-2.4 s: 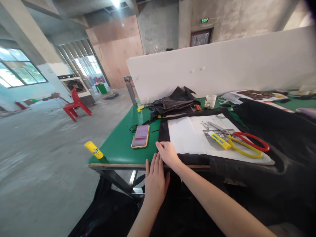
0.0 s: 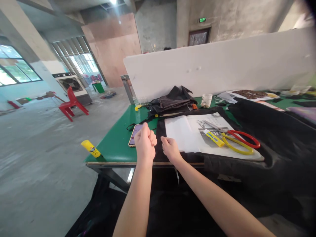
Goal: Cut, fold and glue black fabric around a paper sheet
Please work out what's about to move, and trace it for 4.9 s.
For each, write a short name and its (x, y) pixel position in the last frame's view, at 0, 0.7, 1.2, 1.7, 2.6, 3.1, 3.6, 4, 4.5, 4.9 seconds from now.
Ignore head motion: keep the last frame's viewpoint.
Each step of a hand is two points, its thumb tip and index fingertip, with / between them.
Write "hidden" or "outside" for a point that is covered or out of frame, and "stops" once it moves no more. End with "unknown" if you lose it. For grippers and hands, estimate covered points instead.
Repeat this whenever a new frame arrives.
left hand: (149, 125)/(146, 140) (151, 133)/(147, 143) (157, 137)/(154, 146) (157, 137)/(152, 147) unknown
right hand: (162, 137)/(167, 146) (162, 137)/(166, 146) (165, 137)/(169, 145) (178, 137)/(184, 146) (170, 143)/(175, 153) (181, 142)/(187, 152) (181, 142)/(187, 151) (180, 141)/(186, 151) stops

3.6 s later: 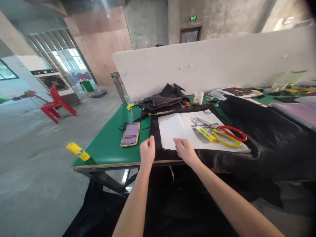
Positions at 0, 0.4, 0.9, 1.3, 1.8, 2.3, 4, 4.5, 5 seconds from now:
scissors with red and yellow handles: (221, 133) (221, 133) (221, 133) (221, 133) (221, 133) (220, 132) (308, 149) (290, 172) (262, 175)
black fabric sheet: (201, 155) (201, 155) (201, 155) (201, 155) (201, 155) (201, 155) (203, 160) stops
left hand: (157, 137)/(153, 148) (155, 136)/(151, 149) (155, 129)/(150, 143) (161, 134)/(158, 144) (162, 134)/(158, 145) (166, 138)/(161, 149) (208, 175)/(208, 167) (212, 180)/(213, 174) (198, 170)/(200, 171)
right hand: (175, 138)/(181, 147) (173, 138)/(179, 147) (173, 138)/(179, 147) (172, 139)/(179, 149) (183, 136)/(188, 148) (224, 131)/(230, 126) outside/(282, 147) (293, 174)/(275, 173) (267, 189)/(261, 170)

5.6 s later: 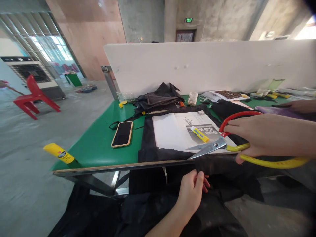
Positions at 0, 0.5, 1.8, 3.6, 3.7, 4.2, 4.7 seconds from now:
scissors with red and yellow handles: (230, 144) (223, 145) (226, 154) (221, 158) (220, 157) (222, 162) (224, 169)
black fabric sheet: (197, 165) (198, 165) (200, 167) (199, 169) stops
left hand: (201, 171)/(209, 178) (206, 175)/(214, 183) (213, 174)/(222, 184) (213, 178)/(222, 190) (213, 179)/(222, 190) (214, 181)/(223, 193) (211, 183)/(219, 194)
right hand: (237, 157)/(227, 136) (226, 155)/(221, 138) (228, 164)/(232, 150) (223, 171)/(222, 153) (221, 171)/(224, 157) (221, 173)/(228, 164) (223, 180)/(224, 166)

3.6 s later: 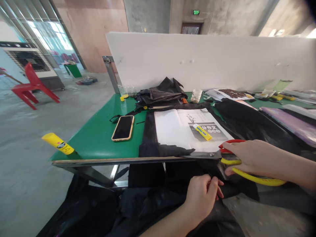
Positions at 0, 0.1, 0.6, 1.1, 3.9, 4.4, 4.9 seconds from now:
scissors with red and yellow handles: (225, 157) (224, 157) (226, 161) (227, 168) (223, 176) (220, 177) (217, 178)
black fabric sheet: (201, 167) (201, 167) (201, 168) (201, 169) (195, 168) (193, 169) (192, 169)
left hand: (216, 177)/(224, 189) (216, 178)/(224, 189) (217, 180)/(226, 192) (213, 181)/(220, 193) (211, 186)/(215, 199) stops
right hand: (227, 170)/(226, 152) (225, 170)/(228, 156) (224, 172)/(232, 164) (226, 179)/(227, 165) (220, 188)/(225, 177) unknown

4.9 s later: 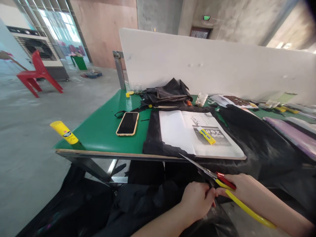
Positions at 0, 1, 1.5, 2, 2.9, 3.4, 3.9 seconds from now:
scissors with red and yellow handles: (220, 182) (216, 181) (215, 180) (214, 180) (211, 177) (210, 172) (209, 170)
left hand: (216, 189)/(216, 205) (216, 190)/(216, 204) (216, 192)/(217, 205) (215, 192)/(218, 210) (215, 196)/(216, 204) (213, 196)/(214, 206) (213, 193)/(214, 207)

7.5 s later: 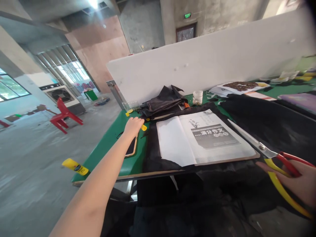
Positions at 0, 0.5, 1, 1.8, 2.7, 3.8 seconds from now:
open white paperback book: (200, 139) (200, 139) (200, 139) (200, 139) (195, 139) (197, 147)
black fabric sheet: (205, 173) (205, 173) (205, 173) (205, 173) (205, 173) (196, 196)
left hand: (142, 124)/(144, 125) (148, 127)/(152, 124) (168, 169)/(174, 160) (169, 176)/(174, 163) (170, 174)/(175, 163) (171, 190)/(181, 181)

